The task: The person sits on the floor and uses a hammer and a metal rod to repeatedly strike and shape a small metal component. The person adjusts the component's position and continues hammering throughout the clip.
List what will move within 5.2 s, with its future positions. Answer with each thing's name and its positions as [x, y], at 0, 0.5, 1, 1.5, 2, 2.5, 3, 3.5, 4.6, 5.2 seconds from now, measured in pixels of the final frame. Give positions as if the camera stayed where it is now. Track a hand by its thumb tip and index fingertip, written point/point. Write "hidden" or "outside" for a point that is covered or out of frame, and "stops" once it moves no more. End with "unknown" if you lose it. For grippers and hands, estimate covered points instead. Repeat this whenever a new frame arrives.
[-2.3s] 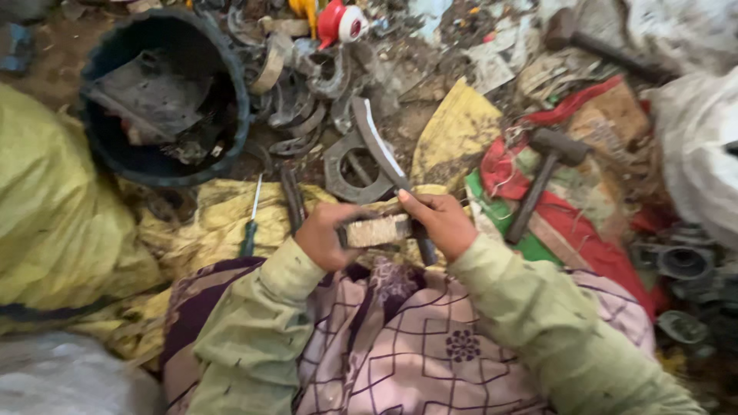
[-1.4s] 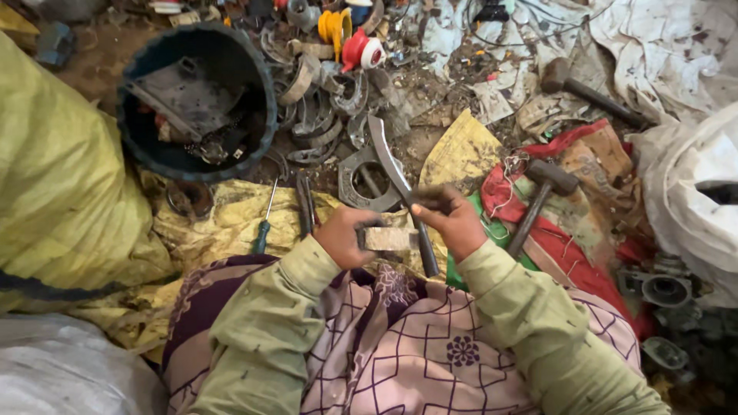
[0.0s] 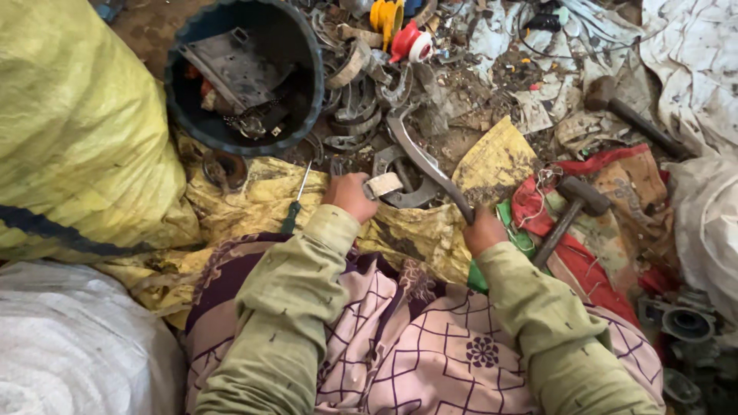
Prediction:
curved metal brake shoe with beige lining: [383, 184] [383, 189] [379, 189] [364, 180] [333, 180] [337, 170] [344, 162] [335, 165] [335, 182] [357, 186]
long curved metal blade with handle: [424, 164] [502, 118] [530, 118] [411, 188] [419, 192] stops
left hand: [377, 199]/[371, 180] [364, 205]/[363, 196] [362, 205]/[363, 195] [377, 195]/[363, 176] [345, 180]/[326, 180] [349, 169]/[324, 179] [362, 169]/[338, 178] [343, 168]/[328, 178] [345, 199]/[340, 205] [367, 209]/[361, 207]
right hand: [466, 221]/[473, 212] [475, 217]/[469, 232] [469, 212]/[464, 231] [415, 219]/[431, 218] [522, 191]/[584, 167] unknown

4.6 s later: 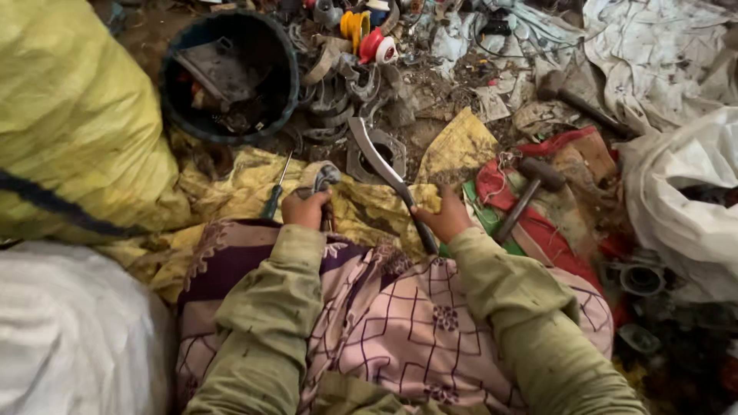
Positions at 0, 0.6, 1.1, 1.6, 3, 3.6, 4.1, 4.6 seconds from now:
curved metal brake shoe with beige lining: [317, 176] [337, 178] [342, 178] [345, 178] [332, 175] [332, 176] [334, 177] [345, 161]
left hand: [327, 191]/[323, 198] [347, 197]/[342, 197] [354, 197]/[348, 199] [357, 196]/[350, 196] [345, 187]/[339, 191] [345, 186]/[340, 188] [348, 192]/[342, 190] [345, 185]/[337, 175]
right hand: [414, 212]/[440, 177] [419, 232]/[431, 219] [418, 229]/[428, 210] [418, 231]/[429, 212] [413, 235]/[439, 193] [409, 234]/[434, 190] [698, 186]/outside [440, 220]/[450, 195]

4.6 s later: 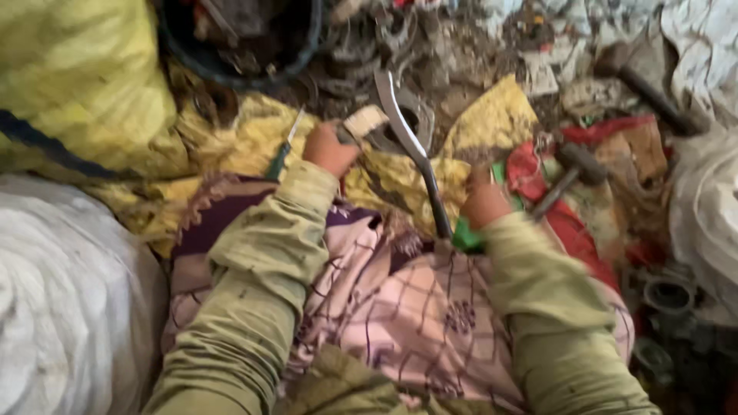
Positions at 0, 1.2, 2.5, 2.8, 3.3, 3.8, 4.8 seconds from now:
curved metal brake shoe with beige lining: [363, 121] [378, 146] [377, 147] [376, 149] [375, 146] [373, 145] [369, 151]
long curved metal blade with handle: [415, 150] [433, 171] [434, 178] [481, 80] [498, 75] [494, 72] [438, 103]
left hand: [360, 148]/[352, 135] [360, 164]/[361, 152] [365, 170]/[358, 162] [362, 169]/[357, 163] [362, 168]/[357, 164] [363, 170]/[359, 161] [353, 173]/[347, 168]
right hand: [456, 198]/[471, 172] [436, 200]/[447, 214] [430, 191]/[438, 207] [462, 189]/[462, 205] [475, 186]/[468, 205] [463, 181]/[459, 193] [435, 184]/[436, 197]

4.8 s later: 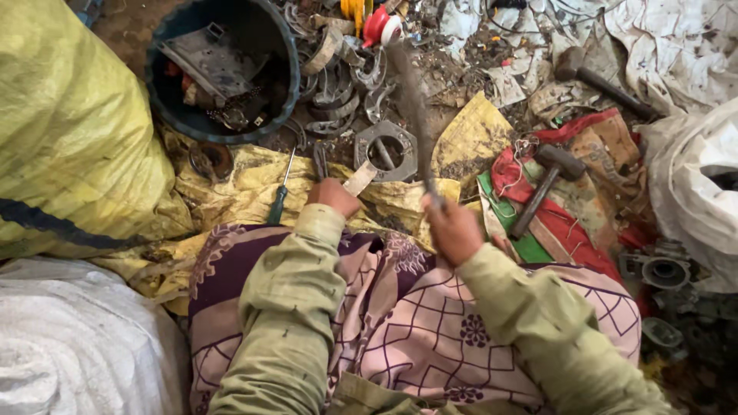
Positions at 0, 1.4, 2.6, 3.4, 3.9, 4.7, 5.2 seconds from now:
curved metal brake shoe with beige lining: [360, 179] [357, 181] [362, 179] [384, 163] [355, 172] [355, 165] [347, 160]
long curved metal blade with handle: [417, 127] [392, 164] [449, 100] [462, 131] [445, 146] [436, 157] [426, 150]
left hand: [348, 202]/[341, 198] [349, 203]/[339, 198] [365, 211]/[348, 184] [391, 199]/[381, 172] [374, 185]/[360, 165] [368, 178]/[350, 159] [361, 174]/[358, 157]
right hand: [427, 202]/[431, 213] [410, 211]/[429, 230] [440, 187]/[438, 213] [444, 183]/[438, 210] [435, 189]/[430, 217] [429, 193]/[426, 221] [421, 199]/[423, 224]

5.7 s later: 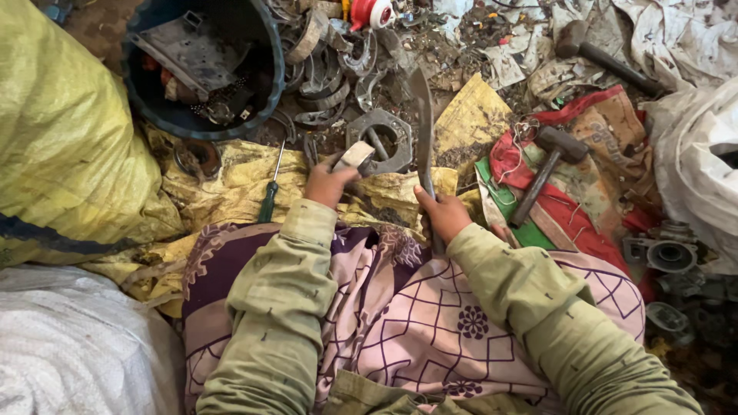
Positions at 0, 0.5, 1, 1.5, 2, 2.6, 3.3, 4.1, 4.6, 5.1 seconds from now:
curved metal brake shoe with beige lining: [354, 157] [355, 164] [345, 164] [344, 166] [343, 169] [345, 167] [345, 167] [352, 172] stops
long curved metal blade with handle: [424, 138] [414, 92] [401, 146] [381, 165] [356, 153] [350, 135] [430, 89] [383, 118] [395, 113] [356, 117]
left hand: [355, 172]/[354, 160] [347, 178]/[342, 162] [339, 182]/[337, 167] [337, 184]/[333, 175] [337, 184]/[332, 179] [340, 187]/[334, 180] [338, 186]/[331, 180] [335, 195]/[332, 183] stops
right hand: [418, 190]/[422, 214] [423, 194]/[433, 199] [413, 196]/[419, 198] [397, 205]/[414, 211] [391, 210]/[410, 218] [395, 203]/[416, 213] [428, 185]/[431, 187] [408, 191]/[422, 216] [411, 191]/[420, 214] [402, 203]/[421, 209]

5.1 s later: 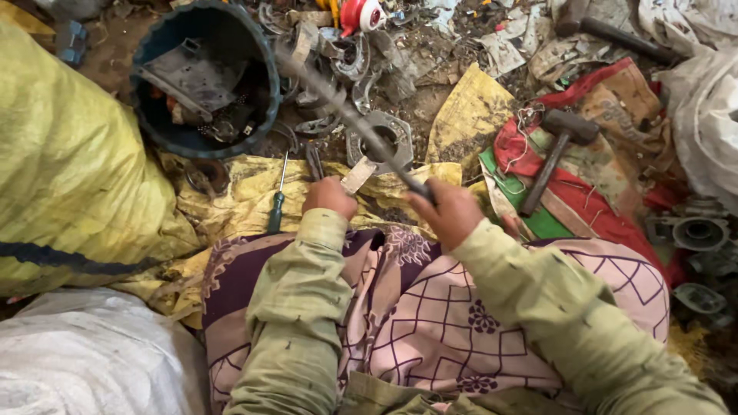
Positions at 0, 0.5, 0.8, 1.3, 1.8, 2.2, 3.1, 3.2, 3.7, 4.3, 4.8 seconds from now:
long curved metal blade with handle: [355, 121] [354, 118] [368, 165] [343, 157] [363, 132] [368, 165] [355, 156] [347, 135] [350, 119] [378, 82] [367, 107]
right hand: [409, 201]/[429, 205] [417, 197]/[433, 200] [397, 203]/[420, 210] [393, 206]/[416, 212] [401, 192]/[423, 203] [396, 202]/[421, 216] [395, 200]/[416, 206] [402, 199]/[424, 212] [408, 196]/[423, 204] [420, 193]/[426, 198] [415, 190]/[426, 199]

